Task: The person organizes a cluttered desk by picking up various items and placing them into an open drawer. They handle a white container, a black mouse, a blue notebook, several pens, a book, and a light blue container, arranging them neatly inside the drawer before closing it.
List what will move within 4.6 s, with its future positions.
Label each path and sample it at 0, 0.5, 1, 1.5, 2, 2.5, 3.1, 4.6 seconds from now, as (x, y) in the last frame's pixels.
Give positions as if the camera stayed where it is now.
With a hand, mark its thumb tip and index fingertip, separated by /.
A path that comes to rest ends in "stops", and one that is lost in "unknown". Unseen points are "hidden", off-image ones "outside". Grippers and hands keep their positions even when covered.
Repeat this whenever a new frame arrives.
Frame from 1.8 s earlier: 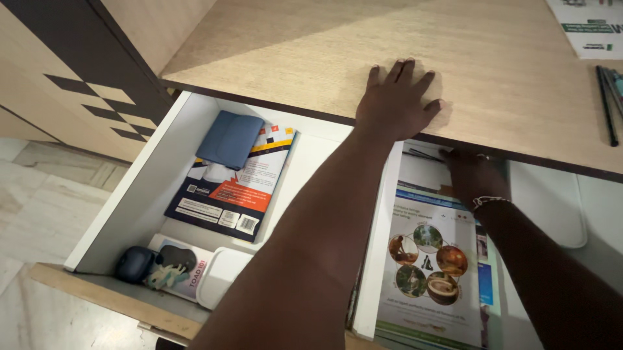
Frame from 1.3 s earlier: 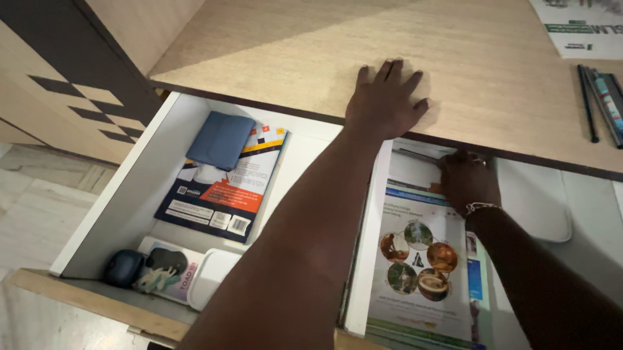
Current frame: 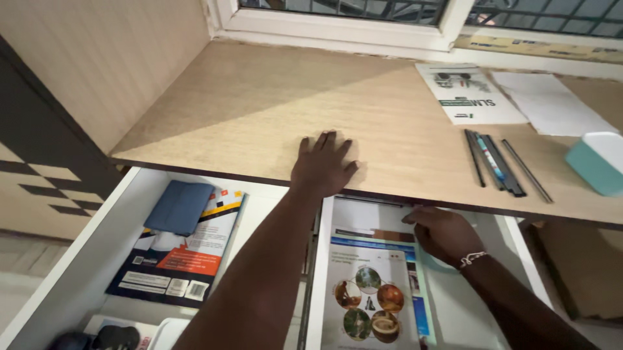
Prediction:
second bunch of dark striped pencils: (527, 170) (527, 170) (523, 162) (520, 164) (533, 173) (574, 169) (424, 234) (396, 228)
left hand: (356, 164)/(347, 139) (356, 164)/(347, 139) (357, 165)/(348, 140) (358, 165)/(349, 141) (358, 164)/(349, 140) (354, 171)/(344, 148) (359, 217)/(361, 189) (367, 236)/(367, 227)
right hand: (419, 225)/(409, 220) (526, 199)/(525, 183) (528, 187)/(531, 188) (541, 191)/(543, 192) (552, 210)/(563, 218) (568, 213)/(568, 214) (448, 249)/(453, 244) (424, 270)/(435, 246)

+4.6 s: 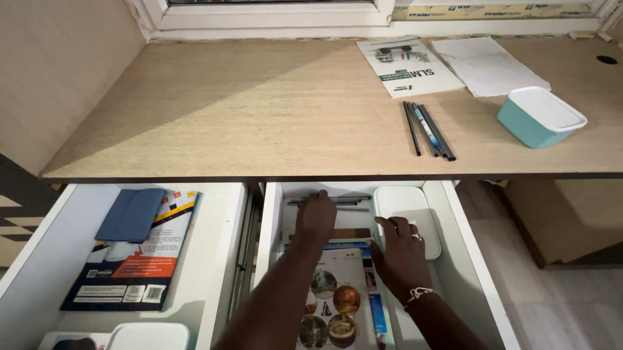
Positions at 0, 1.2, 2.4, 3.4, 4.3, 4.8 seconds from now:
third bunch of dark striped pencils: (437, 131) (437, 131) (437, 131) (437, 131) (435, 124) (454, 130)
left hand: (323, 219)/(322, 210) (343, 222)/(336, 205) (363, 251)/(338, 221) (329, 165)/(308, 139) stops
right hand: (370, 244)/(378, 219) (372, 243)/(380, 221) (381, 245)/(389, 226) (418, 182)/(422, 163) (448, 148)/(450, 145) (459, 153)/(466, 148)

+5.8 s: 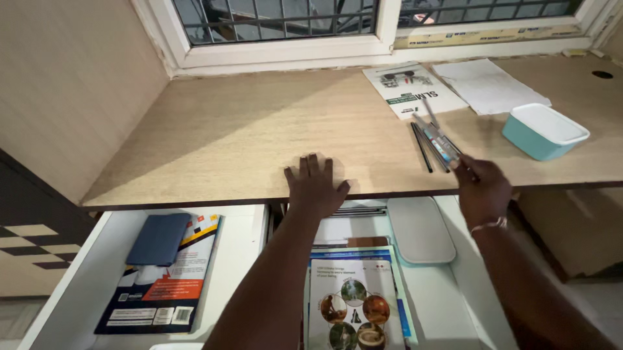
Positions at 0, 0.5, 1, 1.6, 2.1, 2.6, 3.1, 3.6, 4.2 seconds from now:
first bunch of dark striped pencils: (358, 209) (358, 209) (366, 213) (364, 219) (375, 234) (371, 244) (367, 237) (389, 246) outside
second bunch of dark striped pencils: (358, 214) (358, 214) (367, 219) (366, 226) (379, 241) (372, 248) (367, 242) (390, 250) outside
third bunch of dark striped pencils: (436, 136) (410, 177) (395, 185) (390, 195) (397, 193) (398, 193) (395, 194) (391, 191) (396, 192)
stack of magazines with circular photos on the cover: (354, 314) (354, 314) (354, 314) (354, 314) (354, 314) (354, 314) (358, 314) (357, 283) (357, 283)
left hand: (347, 184)/(327, 158) (364, 217)/(371, 203) (347, 235)/(345, 222) (343, 237)/(340, 228) (357, 254)/(354, 242) (349, 257)/(350, 252) (347, 248)/(344, 241) (378, 269)/(366, 260) outside/(353, 349)
right hand: (453, 166)/(460, 156) (434, 199)/(442, 189) (424, 208)/(428, 197) (420, 216)/(422, 207) (424, 217)/(425, 208) (424, 218)/(426, 208) (420, 218)/(424, 208) stops

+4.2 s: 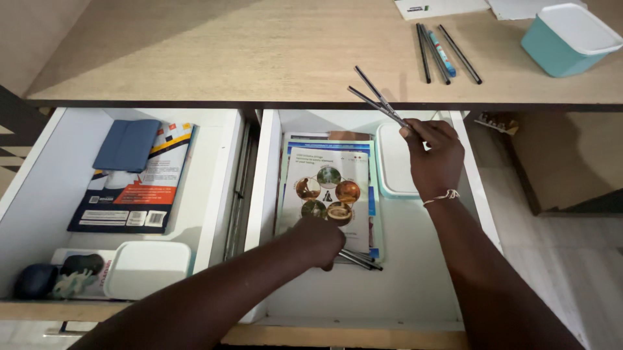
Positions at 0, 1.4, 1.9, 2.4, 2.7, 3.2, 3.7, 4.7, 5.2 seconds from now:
first bunch of dark striped pencils: (352, 257) (328, 291) (328, 291) (328, 291) (328, 291) (328, 291) (320, 303) (312, 285) (312, 285)
second bunch of dark striped pencils: (350, 261) (327, 305) (327, 305) (327, 305) (327, 305) (327, 305) (320, 314) (315, 303) hidden
third bunch of dark striped pencils: (380, 100) (332, 223) (319, 268) (316, 282) (314, 282) (315, 292) (319, 296) (313, 280) (313, 280)
left hand: (321, 269)/(320, 255) (304, 297)/(301, 280) (302, 88)/(293, 76) (297, 86)/(284, 54) (298, 84)/(284, 53) (298, 83)/(284, 52) (299, 82)/(285, 51) (298, 81)/(285, 51) (299, 78)/(286, 46)
right hand: (400, 130)/(408, 119) (368, 228)/(365, 224) (344, 266)/(346, 262) (341, 291)/(343, 278) (341, 289)/(350, 276) (331, 296)/(327, 290) (389, 303)/(394, 310) (316, 265)/(312, 266) (317, 196)/(320, 194)

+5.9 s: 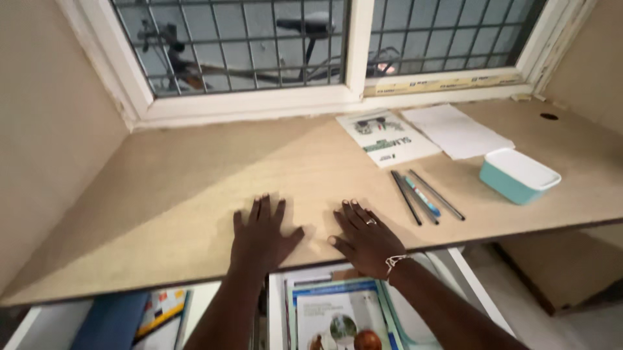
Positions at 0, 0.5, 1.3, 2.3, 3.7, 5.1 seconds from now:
fourth bunch of dark striped pencils: (411, 198) (411, 198) (382, 187) (365, 232) hidden hidden
left hand: (304, 231)/(282, 198) (304, 231)/(281, 201) (302, 231)/(279, 201) (298, 240)/(278, 212) stops
right hand: (331, 241)/(338, 210) (376, 206)/(394, 177) (388, 208)/(387, 196) (391, 268)/(377, 249) outside (424, 229)/(431, 210)

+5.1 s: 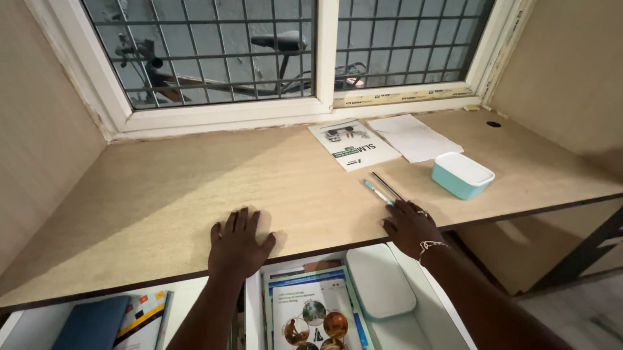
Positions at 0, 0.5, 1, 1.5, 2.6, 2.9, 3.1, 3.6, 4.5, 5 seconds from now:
blue and white pen: (380, 193) (376, 198) (380, 198) (347, 289) (370, 279) (380, 272) (380, 275) (368, 258) stops
right hand: (384, 225)/(390, 208) (393, 216)/(388, 212) (399, 213)/(395, 207) (367, 296)/(360, 291) (393, 296)/(387, 291) (393, 301)/(394, 296) (393, 309)/(390, 306) (367, 282)/(362, 260) (348, 188)/(362, 161) (344, 183)/(350, 164)

